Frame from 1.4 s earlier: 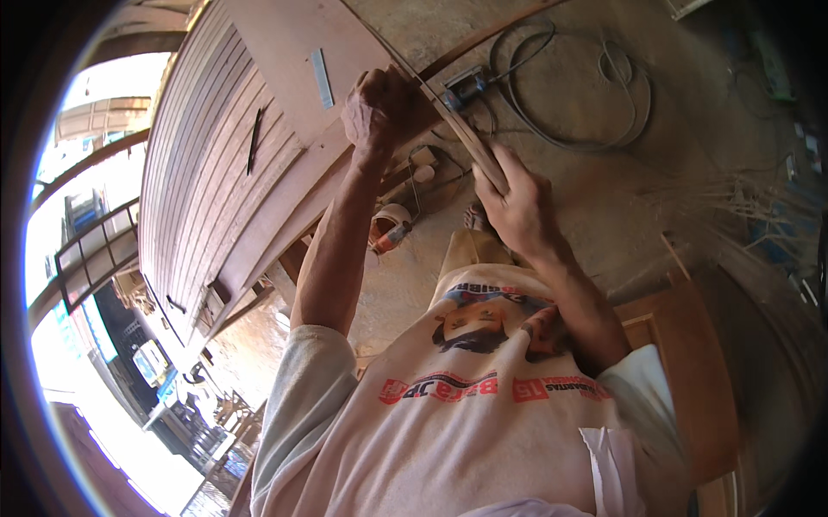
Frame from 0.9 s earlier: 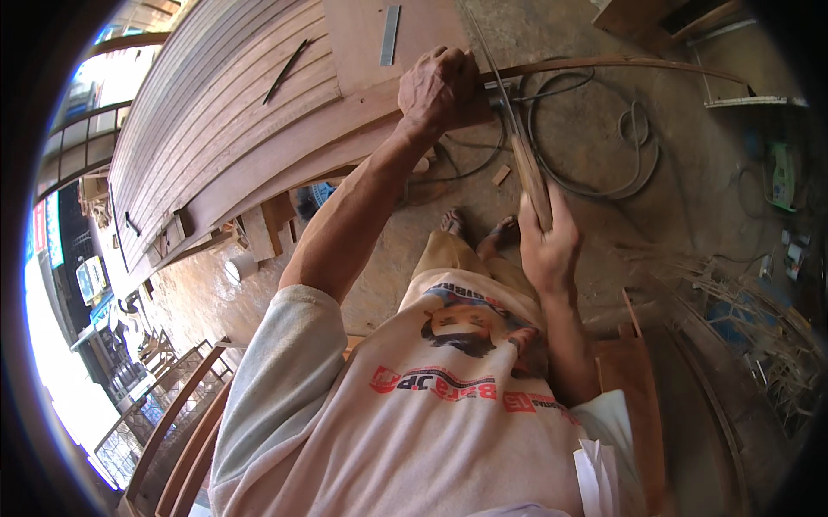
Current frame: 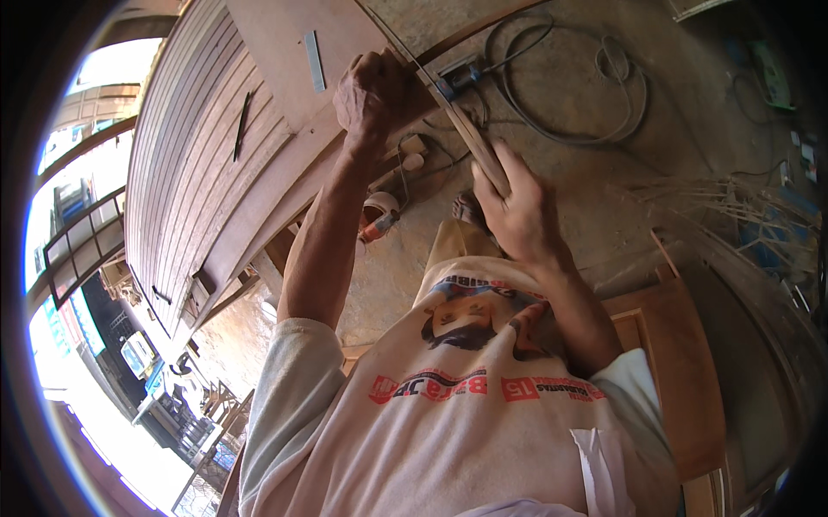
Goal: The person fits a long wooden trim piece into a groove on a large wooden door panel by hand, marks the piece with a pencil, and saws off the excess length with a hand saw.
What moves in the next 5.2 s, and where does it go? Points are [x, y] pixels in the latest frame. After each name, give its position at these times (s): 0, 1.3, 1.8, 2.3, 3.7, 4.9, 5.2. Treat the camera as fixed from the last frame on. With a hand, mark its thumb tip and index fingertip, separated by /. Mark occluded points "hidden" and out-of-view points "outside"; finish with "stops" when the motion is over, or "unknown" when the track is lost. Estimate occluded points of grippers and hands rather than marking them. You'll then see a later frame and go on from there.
hand saw with wooden handle: [446, 103] [552, 169] [551, 179] [490, 170] [222, 186] [193, 226] [193, 226]
long thin wooden trim strip: [433, 54] [340, 144] [312, 178] [317, 197] [278, 360] [197, 334] [193, 318]
left hand: [390, 52]/[382, 71] [412, 53]/[400, 63] [370, 131]/[345, 116] [359, 157]/[349, 147] [295, 371]/[290, 369] [201, 327]/[196, 322] [198, 313]/[192, 309]
right hand: [482, 175]/[487, 141] [570, 193]/[571, 189] [570, 192]/[572, 184] [517, 176]/[519, 171] [253, 206]/[231, 200] [215, 282]/[208, 263] [209, 290]/[199, 280]

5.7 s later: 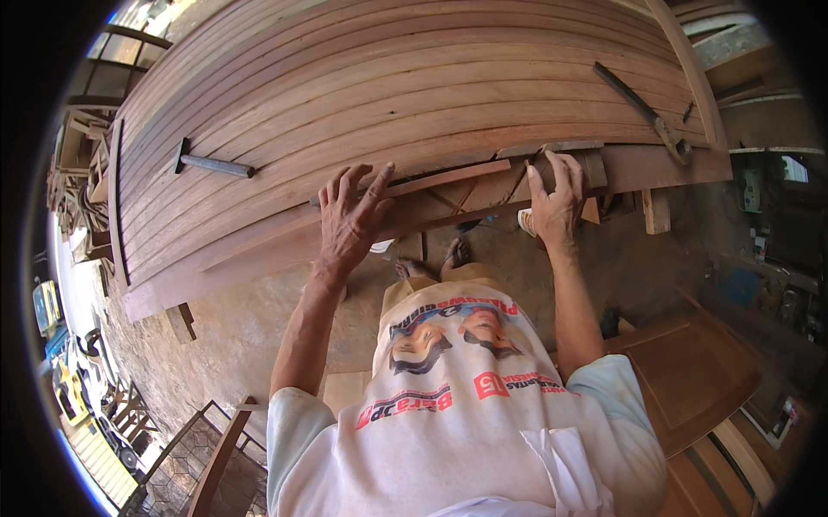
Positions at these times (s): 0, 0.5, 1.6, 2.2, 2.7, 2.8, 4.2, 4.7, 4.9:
hand saw with wooden handle: [647, 114] [647, 114] [653, 112] [551, 188] [545, 185] [556, 191] [539, 213] stops
long thin wooden trim strip: [362, 204] [390, 188] [394, 196] [410, 186] [371, 198] [371, 197] [420, 181] [424, 169] [423, 172]
wooden miter box: [463, 187] [494, 181] [508, 183] stops
left hand: [385, 200]/[391, 167] [415, 194]/[419, 164] [423, 197]/[419, 175] [424, 188]/[410, 149] [370, 206]/[359, 200] [362, 208]/[352, 205] [379, 197]/[375, 165] [529, 158]/[527, 133] [528, 156]/[523, 134]
right hand: [532, 171]/[550, 152] [588, 166]/[607, 157] [667, 144]/[672, 138] [546, 239]/[558, 222] [536, 235]/[552, 217] [542, 244]/[559, 225] [507, 257]/[532, 244] stops

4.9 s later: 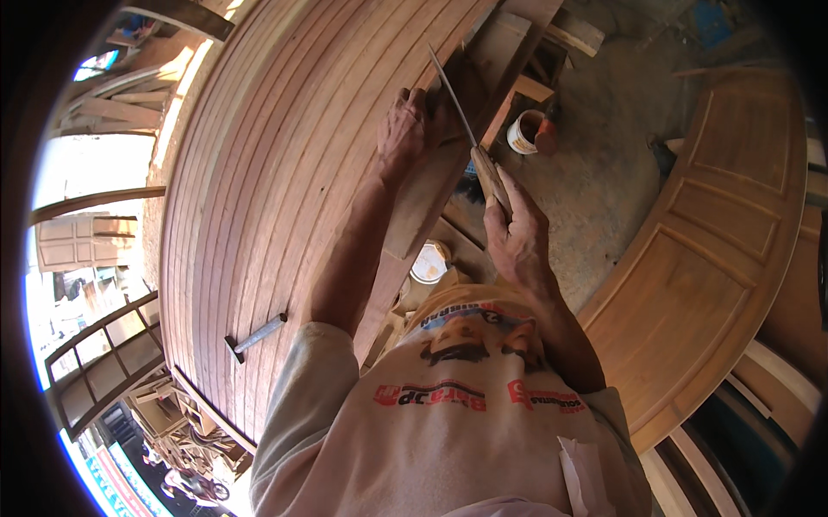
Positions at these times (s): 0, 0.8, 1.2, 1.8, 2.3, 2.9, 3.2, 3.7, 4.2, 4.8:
hand saw with wooden handle: [475, 145] [475, 148] [479, 150] [479, 154] [502, 148] [486, 170] [484, 171] [485, 165] stops
long thin wooden trim strip: [392, 200] [433, 88] [437, 89] [439, 88] [439, 89] [429, 95] [431, 95] [437, 88] stops
right hand: [491, 199]/[500, 170] [495, 204]/[501, 175] [497, 208]/[504, 181] [498, 212]/[504, 186] [519, 214]/[534, 181] [510, 238]/[517, 203] [505, 238]/[514, 204] [509, 224]/[518, 193] [500, 210]/[509, 181] [503, 213]/[513, 186]

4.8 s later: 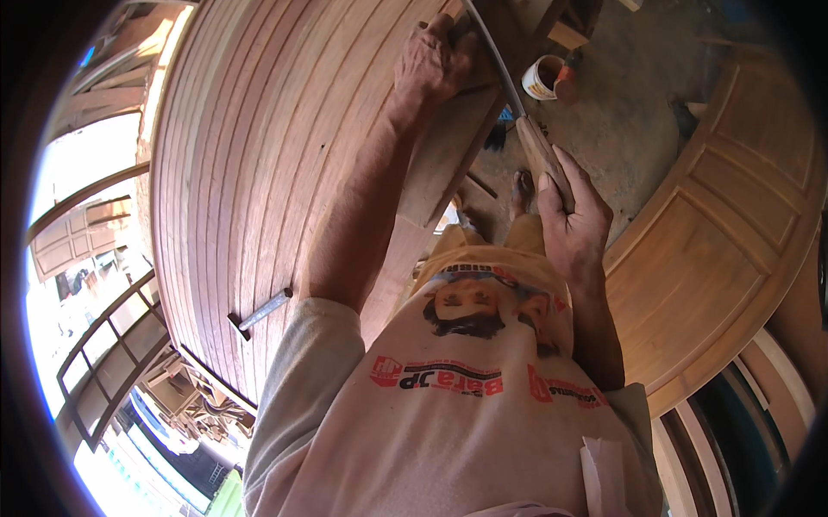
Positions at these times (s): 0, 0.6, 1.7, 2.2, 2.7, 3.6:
hand saw with wooden handle: [520, 114] [513, 112] [508, 87] [508, 87] [516, 111] [527, 120]
right hand: [544, 177]/[556, 145] [540, 180]/[549, 148] [530, 150]/[539, 119] [529, 149]/[541, 118] [536, 169]/[544, 143] [548, 186]/[555, 161]

